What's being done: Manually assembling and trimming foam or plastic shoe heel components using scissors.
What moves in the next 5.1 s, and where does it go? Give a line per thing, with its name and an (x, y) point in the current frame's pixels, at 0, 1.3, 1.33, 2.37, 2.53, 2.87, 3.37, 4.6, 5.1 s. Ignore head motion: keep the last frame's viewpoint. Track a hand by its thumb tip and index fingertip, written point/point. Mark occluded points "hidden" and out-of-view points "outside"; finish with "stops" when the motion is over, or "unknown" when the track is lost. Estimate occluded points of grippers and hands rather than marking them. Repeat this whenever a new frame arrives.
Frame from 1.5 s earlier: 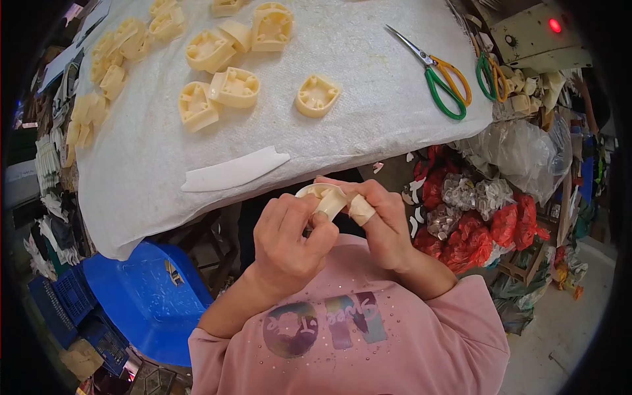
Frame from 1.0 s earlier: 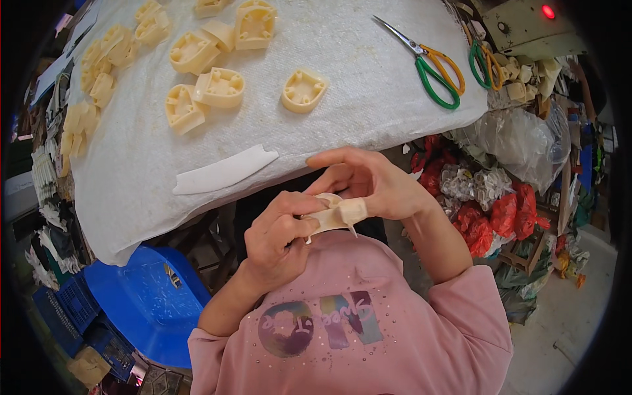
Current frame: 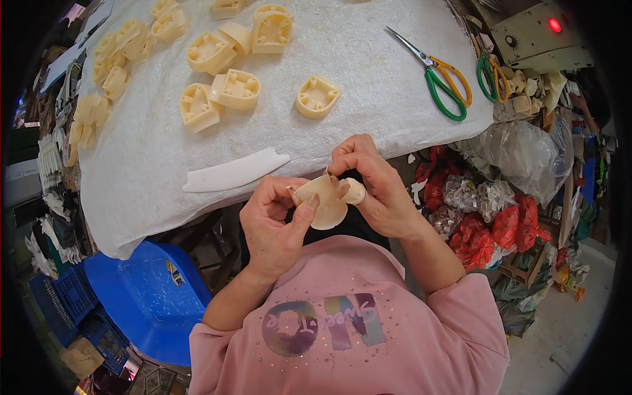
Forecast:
cream plastic heel with gold wrap: (321, 201) (323, 201) (324, 200) (306, 218) (308, 214) (317, 223) (298, 199) (290, 193) (311, 198)
left hand: (312, 198)/(302, 194) (323, 228)/(321, 225) (325, 231)/(322, 223) (299, 199)/(307, 166) (289, 193)/(299, 156) (288, 197)/(291, 155) (272, 182)/(280, 156) (285, 222)/(263, 150) (311, 210)/(301, 165)
right hand: (336, 184)/(336, 173) (333, 224)/(316, 151) (334, 225)/(318, 149) (314, 238)/(310, 167) (323, 202)/(296, 182) (309, 200)/(298, 197) (310, 207)/(292, 164) (296, 210)/(295, 168) (327, 158)/(314, 164)

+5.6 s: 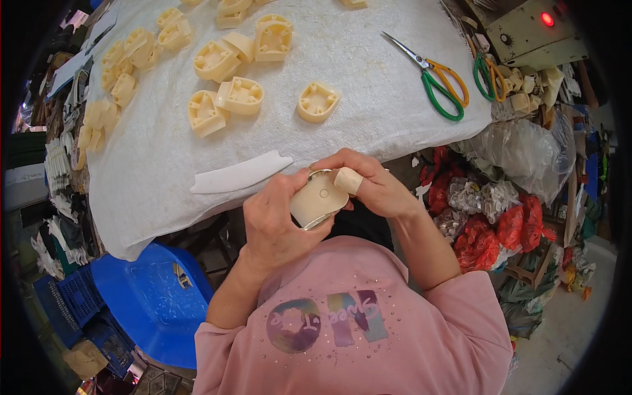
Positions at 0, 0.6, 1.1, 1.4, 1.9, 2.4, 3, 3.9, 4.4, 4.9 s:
cream plastic heel with gold wrap: (318, 198) (307, 186) (311, 183) (309, 174) (336, 182) (327, 195) (318, 197) (334, 152) (332, 154) (327, 153)
green and yellow scissors: (431, 74) (431, 74) (431, 74) (431, 74) (431, 74) (431, 74) (431, 74) (426, 72) (416, 182) (380, 203)
left hand: (323, 205)/(304, 174) (316, 195)/(298, 162) (318, 191)/(294, 154) (309, 190)/(295, 160) (314, 205)/(301, 190) (311, 206)/(314, 210) (303, 205)/(301, 209) (332, 180)/(352, 169) (324, 172)/(330, 166) (323, 172)/(322, 165)
right hand: (335, 176)/(317, 179) (319, 179)/(311, 145) (330, 169)/(310, 149) (327, 171)/(313, 146) (343, 156)/(321, 155) (328, 171)/(310, 179) (339, 203)/(321, 179) (450, 102)/(442, 71) (399, 198)/(404, 163) (366, 220)/(364, 205)

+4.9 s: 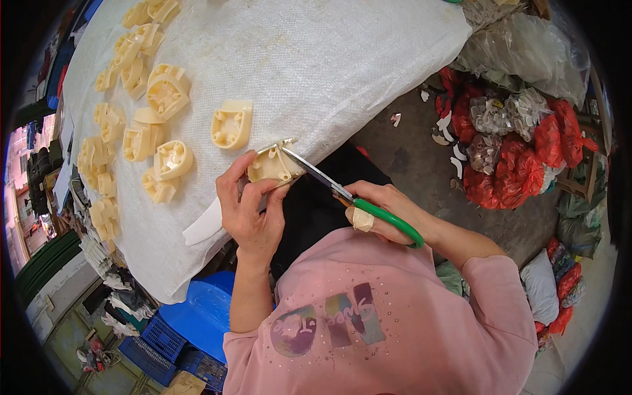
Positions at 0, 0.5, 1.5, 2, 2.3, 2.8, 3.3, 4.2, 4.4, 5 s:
cream plastic heel with gold wrap: (275, 165) (276, 164) (277, 162) (276, 161) (272, 163) (274, 162) (276, 161) (261, 184) (242, 206) (196, 286)
green and yellow scissors: (351, 197) (350, 199) (376, 190) (371, 100) (340, 105) (358, 104) (352, 149) outside (358, 4) (345, 10)
right hand: (343, 220)/(342, 198) (345, 219)/(342, 200) (354, 227)/(364, 174) (348, 113)/(340, 43) (312, 115)/(301, 69) (339, 113)/(319, 61) (332, 161)/(313, 107) (364, 11)/outside (374, 12)/outside outside

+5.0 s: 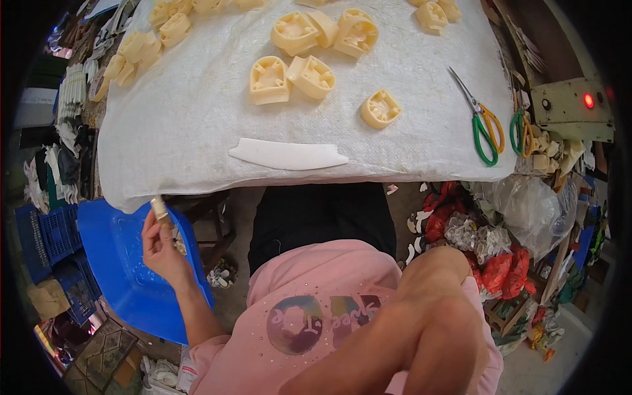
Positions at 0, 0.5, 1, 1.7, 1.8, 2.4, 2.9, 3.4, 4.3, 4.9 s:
cream plastic heel with gold wrap: (159, 208) (190, 276) stops
cream plastic heel block: (380, 110) (380, 110) (380, 110) (380, 110) (380, 110) (380, 110) (380, 110) (401, 111) (361, 186) (356, 188)
white curved wrapping strip: (288, 155) (276, 156) (272, 155) (279, 146) (302, 128) (357, 118) (315, 162) (301, 142) (312, 156) (312, 162)
white curved wrapping strip: hidden hidden hidden hidden (313, 159) (301, 138) (279, 140) stops
left hand: (164, 224)/(162, 224) (173, 252)/(164, 251) (218, 191)/(221, 184) (284, 171)/(286, 164) (289, 170)/(291, 163) (275, 157)/(278, 152) (319, 177)/(334, 154) (271, 136)/(301, 119) (306, 154)/(337, 134) (304, 164)/(338, 138)
right hand: outside (305, 180)/(296, 161) (304, 173)/(304, 165) (315, 161)/(308, 153) (340, 134)/(336, 121) (396, 143)/(404, 139) (353, 177)/(356, 167) (393, 120)/(405, 90) (365, 185)/(385, 172) (365, 183)/(377, 176)

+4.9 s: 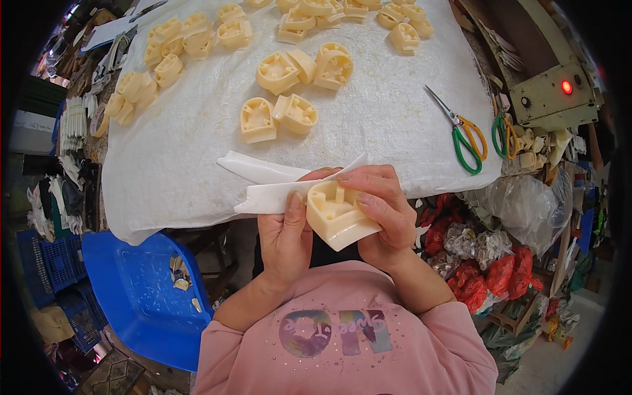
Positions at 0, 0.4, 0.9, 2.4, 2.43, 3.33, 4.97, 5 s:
cream plastic heel block: (340, 212) (339, 212) (337, 203) (336, 206) (337, 205) (335, 218) (336, 231) (336, 230)
white curved wrapping strip: (299, 193) (307, 201) (311, 197) (320, 201) (321, 200) (319, 211) (321, 223) (322, 221)
left hand: (292, 195)/(321, 168) (294, 207)/(323, 178) (292, 200)/(300, 188) (314, 220)/(309, 202) (308, 215)/(310, 198) (319, 215)/(329, 196) (325, 230)/(322, 219) (327, 229)/(323, 219)
right hand: (350, 207)/(355, 200) (350, 213)/(346, 201) (354, 217)/(341, 207) (350, 222)/(339, 213) (351, 221)/(339, 212) (347, 231)/(339, 219) (350, 236)/(339, 224) (350, 236)/(339, 224)

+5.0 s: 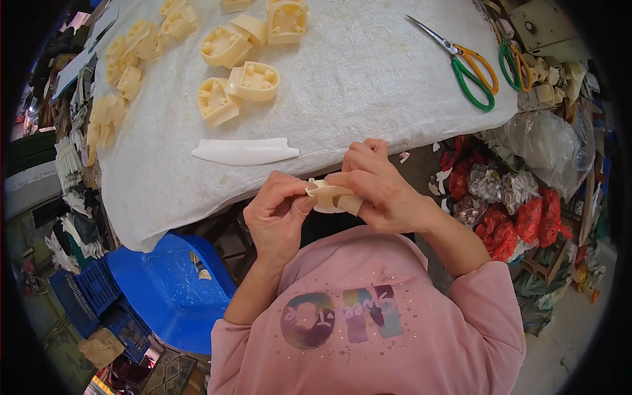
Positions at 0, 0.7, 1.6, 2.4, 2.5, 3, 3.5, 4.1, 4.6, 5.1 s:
cream plastic heel block: (327, 196) (336, 202) (329, 183) (332, 196) (334, 194) (331, 188) (342, 193) (339, 190) (340, 187) (344, 191)
white curved wrapping strip: (310, 189) hidden (315, 164) (340, 171) (340, 173) (335, 172) (341, 176) (339, 171) (341, 176) (345, 211)
left hand: (317, 196)/(311, 185) (318, 185)/(311, 197) (324, 196)/(322, 199) (325, 216)/(326, 222) (330, 213)/(327, 220) (335, 209)/(330, 217) (329, 206)/(332, 209) (331, 208)/(334, 209) (339, 198)/(324, 193) (337, 188)/(328, 181)
right hand: (347, 199)/(330, 188) (362, 198)/(340, 194) (347, 195)/(331, 189) (381, 165)/(360, 159) (382, 171)/(362, 167) (362, 187)/(342, 171) (352, 186)/(332, 155) (342, 204)/(316, 154) (354, 191)/(341, 177) (354, 177)/(347, 168)

